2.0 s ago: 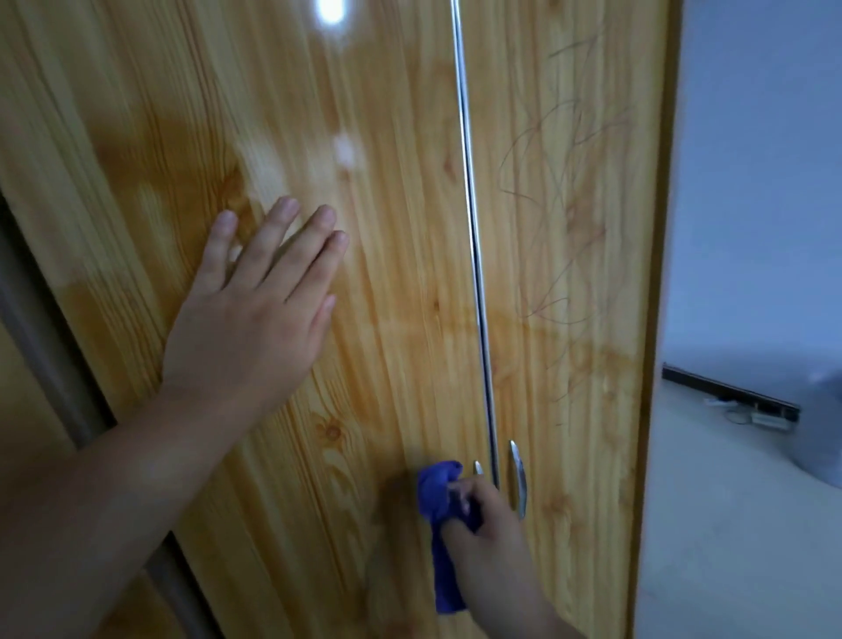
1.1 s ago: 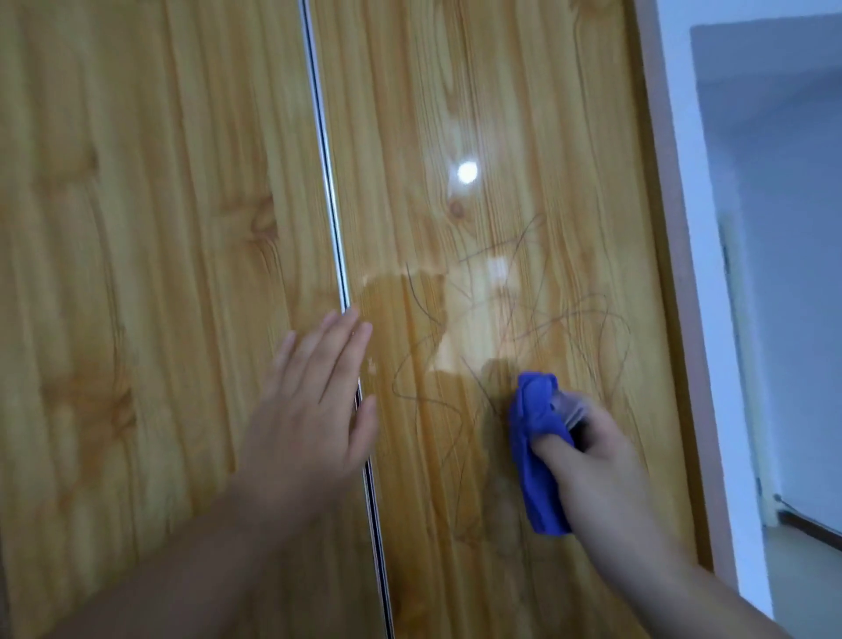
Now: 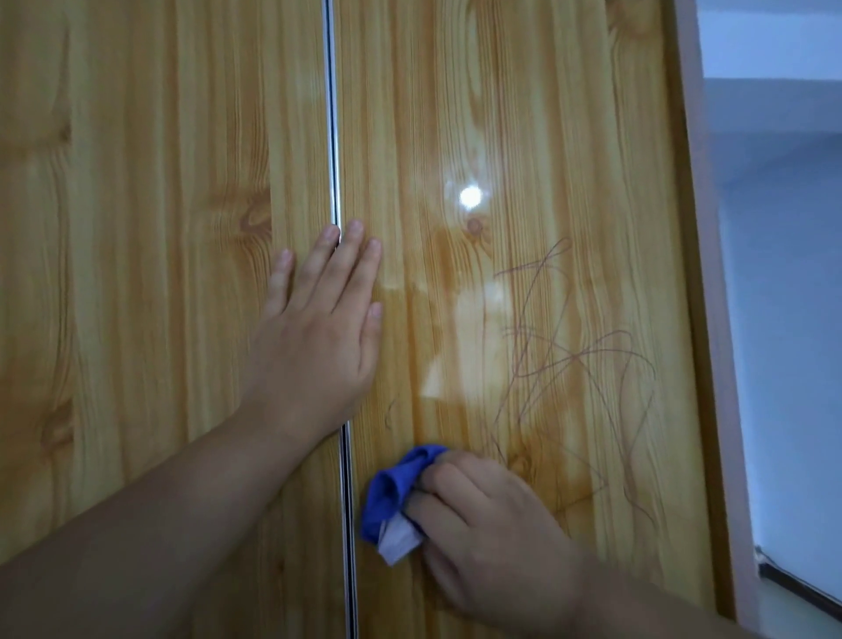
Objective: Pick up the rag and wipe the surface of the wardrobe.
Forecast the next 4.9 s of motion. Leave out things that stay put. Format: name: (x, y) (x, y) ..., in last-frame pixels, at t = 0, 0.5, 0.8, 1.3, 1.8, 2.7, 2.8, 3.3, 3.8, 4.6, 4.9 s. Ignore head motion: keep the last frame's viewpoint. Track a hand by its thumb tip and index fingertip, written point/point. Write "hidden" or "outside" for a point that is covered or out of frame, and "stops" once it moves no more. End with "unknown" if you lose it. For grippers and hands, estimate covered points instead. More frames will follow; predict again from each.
blue rag with white tag: (397, 497) (464, 236) (369, 511) (469, 304) (449, 386) (602, 289) (582, 306) (456, 507) (574, 236) (580, 336) (623, 331)
left hand: (369, 301)/(364, 238) (351, 295)/(347, 230) (338, 305)/(363, 253) (384, 321)/(367, 251) (395, 330)/(382, 255) (463, 333)/(472, 270) (461, 331)/(470, 269) (463, 328)/(469, 265) (455, 327)/(465, 265) stops
right hand: (419, 517)/(415, 515) (485, 249)/(471, 255) (389, 531)/(380, 528) (494, 326)/(487, 318) (468, 412)/(472, 410) (623, 318)/(606, 298) (601, 342)/(586, 321) (486, 504)/(475, 515) (594, 274)/(577, 258) (601, 354)/(593, 358) (642, 382)/(614, 339)

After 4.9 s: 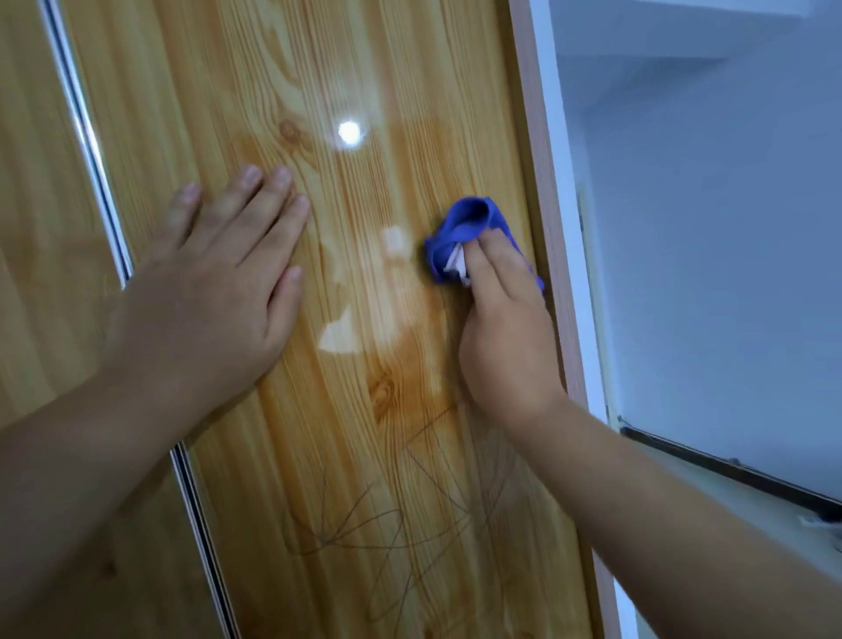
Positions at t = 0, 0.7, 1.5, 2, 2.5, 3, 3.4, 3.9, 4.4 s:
blue rag with white tag: (468, 241) (440, 322) (479, 446) (397, 479) (279, 592) (445, 375) outside (482, 450) (362, 624)
left hand: (290, 260)/(287, 187) (288, 260)/(284, 186) (284, 260)/(283, 194) (277, 606)/(252, 421) (264, 597)/(257, 433) (273, 620)/(256, 435) (277, 604)/(255, 435) (277, 599)/(257, 436) (281, 585)/(261, 429)
right hand: (488, 289)/(464, 251) (410, 381)/(437, 307) (497, 486)/(477, 439) (408, 508)/(409, 481) (287, 630)/(288, 613) (457, 400)/(454, 396) outside (498, 478)/(492, 472) outside/(371, 630)

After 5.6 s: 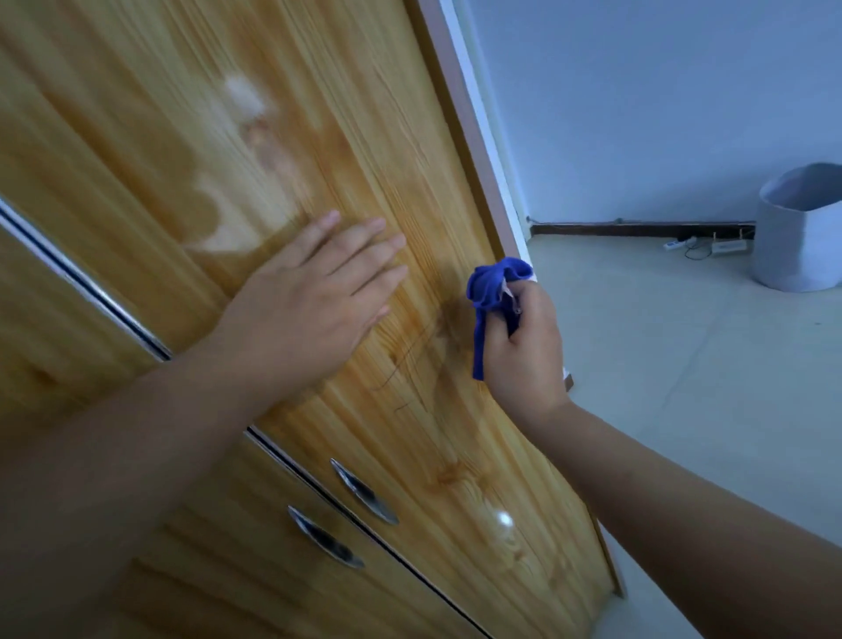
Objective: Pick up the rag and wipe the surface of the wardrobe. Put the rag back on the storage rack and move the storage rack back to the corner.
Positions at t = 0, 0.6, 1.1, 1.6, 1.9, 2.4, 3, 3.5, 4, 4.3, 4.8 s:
blue rag with white tag: (493, 298) (359, 425) (438, 294) (407, 349) (481, 290) (396, 394) (520, 530) outside outside outside outside
left hand: (381, 293)/(391, 250) (365, 285)/(403, 247) (373, 282)/(403, 235) (372, 283)/(401, 230) (373, 290)/(399, 240) (374, 288)/(404, 243) (355, 551)/(372, 545) outside outside outside (801, 555)/(793, 574)
right hand: (499, 304)/(485, 304) (379, 431)/(374, 428) (451, 320)/(442, 304) (425, 353)/(423, 350) (490, 321)/(481, 306) (405, 409)/(401, 407) (522, 517)/(511, 517) outside outside outside outside

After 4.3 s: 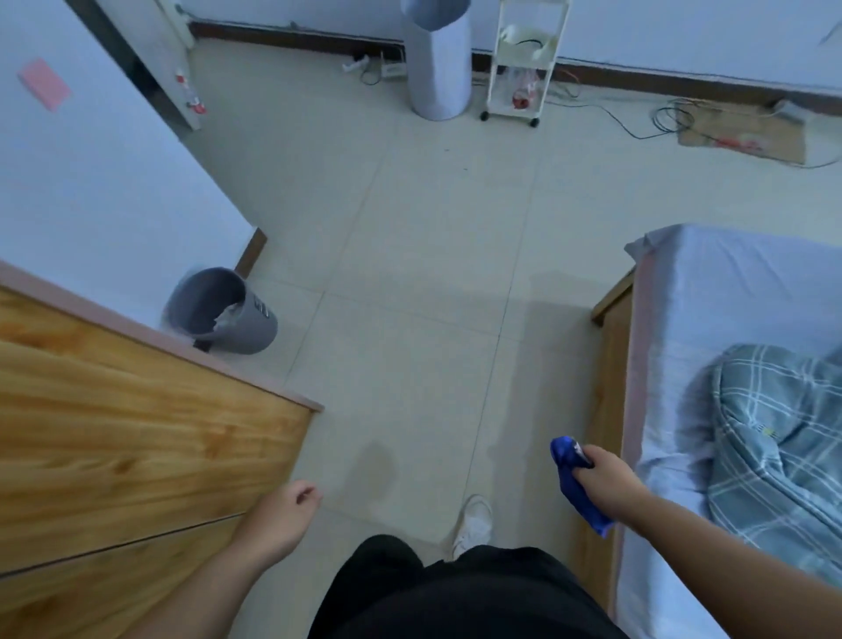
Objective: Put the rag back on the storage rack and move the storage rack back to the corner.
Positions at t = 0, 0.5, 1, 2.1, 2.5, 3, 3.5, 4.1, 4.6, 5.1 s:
blue rag with white tag: (578, 484) (553, 271) (586, 251) (593, 10) outside outside outside outside outside outside
left hand: (319, 489)/(320, 507) (350, 364)/(344, 381) (416, 170)/(421, 174) outside/(462, 5) outside outside outside outside outside outside
right hand: (580, 468)/(571, 478) (561, 277)/(553, 279) (589, 266)/(582, 266) (600, 31)/(596, 36) outside outside outside outside outside outside

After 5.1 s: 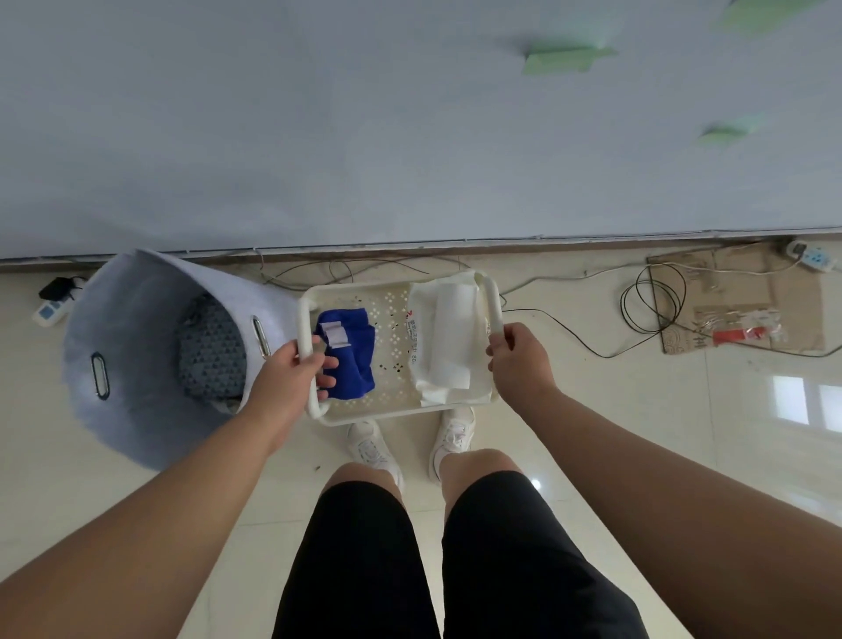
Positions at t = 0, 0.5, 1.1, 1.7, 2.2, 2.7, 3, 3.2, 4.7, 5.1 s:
blue rag with white tag: (346, 353) (323, 405) (261, 608) outside outside outside outside outside outside outside
white wheeled storage rack: (401, 348) (404, 376) (365, 467) outside outside outside outside outside outside outside
left hand: (318, 349)/(325, 342) (286, 403)/(300, 410) outside outside outside outside outside outside outside outside
right hand: (498, 332)/(491, 342) (522, 358)/(516, 376) (444, 412)/(464, 430) outside outside outside outside outside outside outside

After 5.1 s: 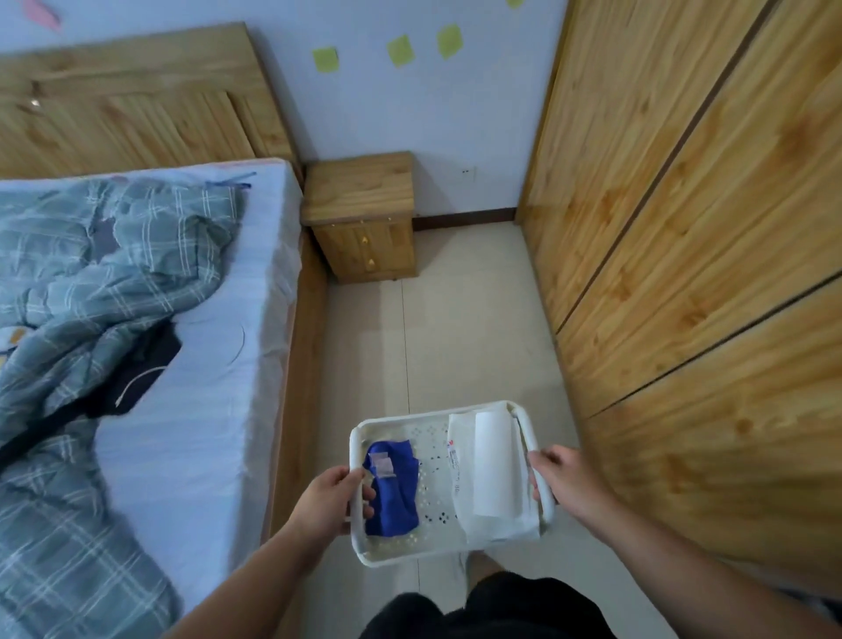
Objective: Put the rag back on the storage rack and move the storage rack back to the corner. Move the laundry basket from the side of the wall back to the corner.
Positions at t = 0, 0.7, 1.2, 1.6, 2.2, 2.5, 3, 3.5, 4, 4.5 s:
blue rag with white tag: (391, 487) (396, 273) (421, 195) (456, 152) (505, 134) (515, 155) (528, 165) (525, 169) (525, 169) hidden
white wheeled storage rack: (449, 484) (455, 337) (462, 286) (477, 259) (503, 251) (509, 261) (524, 266) (519, 255) stops
left hand: (355, 472)/(367, 484) (370, 244)/(379, 253) (406, 163)/(413, 170) (449, 119)/(452, 128) (505, 109)/(503, 111) (519, 131)/(518, 135) (535, 142)/(532, 146) (527, 126)/(521, 136) (510, 159)/(501, 159) (519, 225)/(510, 231)
right hand: (528, 455)/(533, 478) (498, 258)/(502, 266) (510, 193)/(509, 202) (537, 159)/(534, 174) (529, 168)/(531, 173) (532, 190)/(533, 194) (537, 204)/(534, 205) (521, 185)/(515, 190) (442, 244)/(437, 242) (366, 297)/(366, 291)

